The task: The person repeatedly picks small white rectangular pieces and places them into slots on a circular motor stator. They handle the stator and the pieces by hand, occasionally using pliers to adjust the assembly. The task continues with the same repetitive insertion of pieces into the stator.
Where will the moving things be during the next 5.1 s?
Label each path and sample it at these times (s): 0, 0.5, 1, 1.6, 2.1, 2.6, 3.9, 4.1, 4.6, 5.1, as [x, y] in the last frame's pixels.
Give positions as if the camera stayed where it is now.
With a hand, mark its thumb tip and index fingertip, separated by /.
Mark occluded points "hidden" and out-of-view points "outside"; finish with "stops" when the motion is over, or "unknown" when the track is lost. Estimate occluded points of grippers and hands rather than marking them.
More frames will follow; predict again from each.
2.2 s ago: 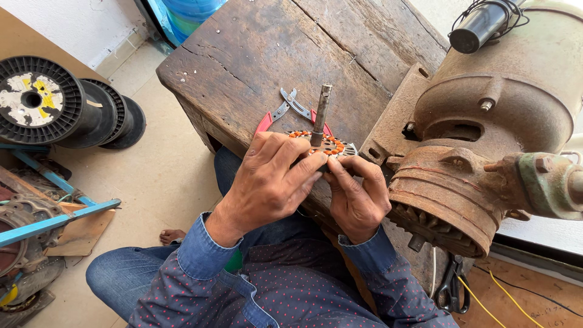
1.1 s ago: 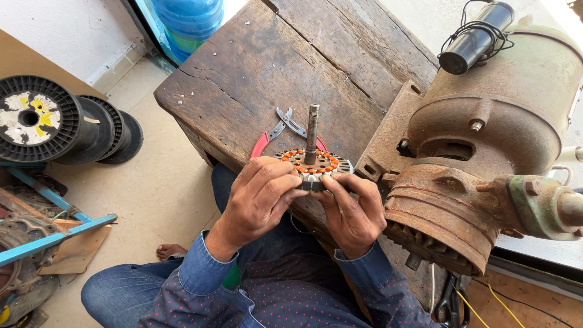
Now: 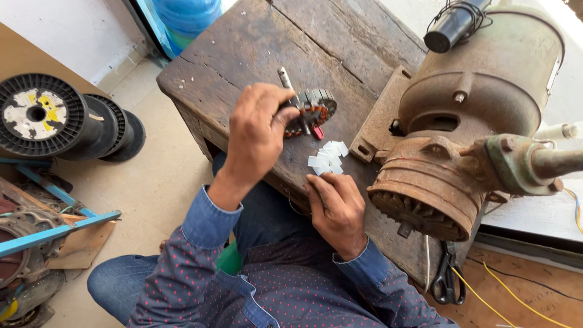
motor stator with orange windings and shaft: [302, 111] [295, 105] stops
small white insulation piece: hidden hidden hidden [265, 190] [222, 222] [220, 232] [222, 249] [226, 246] [235, 237] [247, 216]
left hand: [296, 109]/[290, 92] [284, 85]/[279, 75] [271, 110]/[251, 78] [249, 218]/[239, 205] [215, 228]/[211, 224] [222, 249]/[213, 244] [221, 252]/[213, 250] [225, 253]/[218, 249] [236, 241]/[231, 238] [243, 220]/[239, 220]
right hand: [308, 186]/[312, 175] [317, 166]/[319, 146] [316, 164]/[318, 152] [273, 195]/[269, 188] [230, 222]/[227, 213] [232, 239]/[227, 230] [230, 253]/[227, 244] [232, 250]/[230, 241] [242, 242]/[242, 236] [251, 226]/[248, 207]

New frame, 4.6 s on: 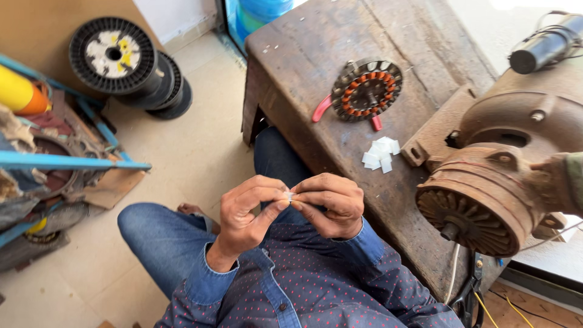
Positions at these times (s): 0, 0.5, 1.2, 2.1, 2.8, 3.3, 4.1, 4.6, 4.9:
motor stator with orange windings and shaft: [366, 89] [366, 89] [367, 88] [369, 94] [368, 96] [368, 97] [372, 103] stops
small white insulation piece: [288, 195] [303, 180] [358, 120] [363, 95] hidden hidden hidden hidden hidden
left hand: [287, 199]/[285, 194] [299, 182]/[297, 179] [338, 88]/[337, 68] [350, 96]/[350, 86] [349, 100]/[352, 88] [349, 103]/[354, 88] [356, 113]/[362, 94] stops
right hand: [292, 202]/[296, 196] [302, 191]/[304, 173] [360, 127]/[366, 120] [360, 98]/[369, 94] [359, 98]/[368, 97] [359, 100]/[369, 98] [368, 108]/[377, 103] [367, 121]/[376, 111] [365, 118]/[389, 97]

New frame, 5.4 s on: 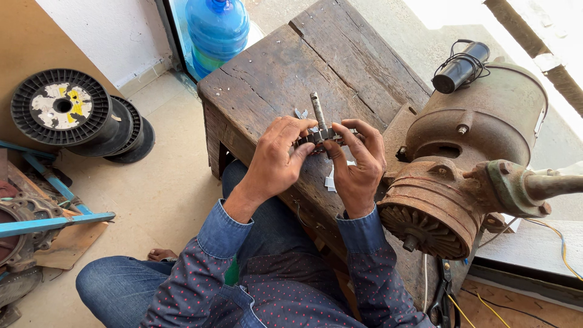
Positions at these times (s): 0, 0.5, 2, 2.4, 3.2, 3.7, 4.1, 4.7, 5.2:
motor stator with orange windings and shaft: [323, 138] [323, 138] [317, 169] [316, 169] [322, 140] [319, 127] [326, 126] stops
left hand: [312, 146]/[315, 123] [331, 144]/[325, 131] [306, 183]/[313, 168] [305, 186]/[311, 168] [321, 137]/[325, 120] [318, 110]/[317, 99] [329, 113]/[329, 95] [299, 167]/[295, 150] [295, 207]/[292, 192]
right hand: [324, 143]/[336, 124] [337, 137]/[339, 124] [320, 187]/[335, 176] [318, 187]/[333, 178] [337, 170]/[351, 155] [322, 187]/[335, 165] [326, 189]/[336, 170] [327, 185]/[334, 178] [303, 203]/[308, 194]

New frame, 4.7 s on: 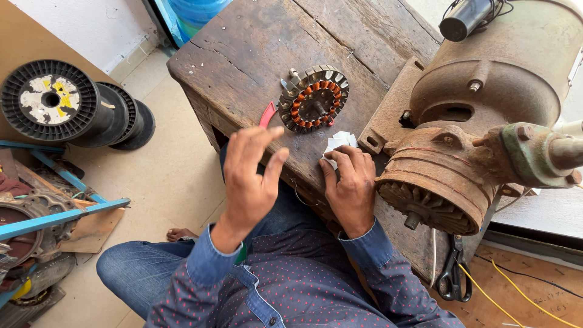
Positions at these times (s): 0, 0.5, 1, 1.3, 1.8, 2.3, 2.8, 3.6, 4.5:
small white insulation piece: hidden [291, 184] [264, 191] [254, 195] [242, 202] [243, 215] [250, 216] [277, 202] [308, 132]
left hand: [285, 149]/[278, 130] [285, 190]/[281, 176] [258, 202]/[253, 197] [250, 207]/[247, 202] [240, 212]/[236, 211] [242, 223]/[236, 223] [250, 226]/[244, 220] [272, 207]/[268, 205] [294, 89]/[291, 67]
right hand: [322, 161]/[329, 153] [295, 185]/[300, 176] [271, 199]/[273, 189] [262, 205]/[261, 194] [249, 209]/[249, 202] [252, 220]/[248, 212] [256, 219]/[255, 211] [282, 212]/[278, 193] [308, 141]/[314, 131]

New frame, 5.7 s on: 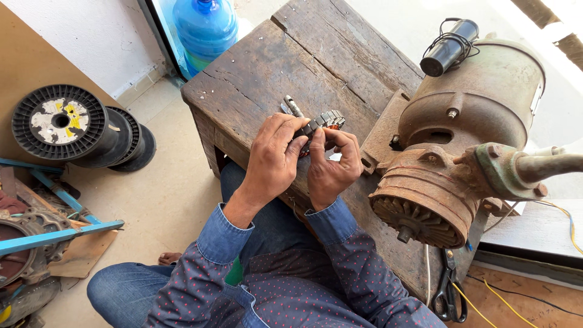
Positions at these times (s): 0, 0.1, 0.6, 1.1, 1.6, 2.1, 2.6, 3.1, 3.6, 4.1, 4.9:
motor stator with orange windings and shaft: [312, 130] [311, 130] [310, 133] [311, 138] [314, 144] [316, 150] [315, 163] stops
left hand: [304, 137]/[305, 120] [303, 137]/[304, 120] [298, 141]/[302, 122] [301, 149]/[306, 130] [296, 151]/[308, 132] [306, 158]/[307, 137] [305, 177]/[306, 158] [306, 181]/[307, 159] [310, 174]/[313, 152] [312, 175]/[314, 149] [305, 181]/[302, 163]
right hand: [319, 129]/[325, 131] [318, 130]/[323, 130] [314, 137]/[321, 129] [310, 145]/[325, 138] [317, 153]/[330, 133] [316, 159]/[330, 142] [315, 180]/[328, 170] [315, 184]/[327, 171] [318, 178]/[331, 159] [321, 172]/[333, 158] [315, 183]/[327, 173]

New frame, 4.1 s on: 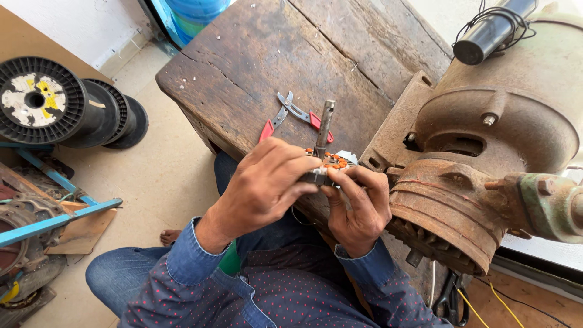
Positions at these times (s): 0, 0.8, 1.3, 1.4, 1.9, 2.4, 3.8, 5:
motor stator with orange windings and shaft: [319, 168] [315, 170] [316, 168] [316, 168] [317, 144] [313, 132] [312, 125] [312, 125]
small white insulation piece: hidden hidden hidden hidden hidden hidden [280, 195] [246, 234]
left hand: [312, 189]/[314, 161] [303, 194]/[300, 177] [304, 191]/[300, 172] [306, 190]/[302, 171] [310, 155]/[302, 139] [305, 127]/[293, 118] [273, 214]/[273, 209] [244, 242]/[235, 244]
right hand: [323, 181]/[337, 168] [315, 194]/[330, 187] [317, 193]/[331, 184] [317, 192]/[332, 184] [320, 181]/[333, 172] [321, 182]/[332, 157] [293, 193]/[289, 181] [249, 242]/[252, 236]

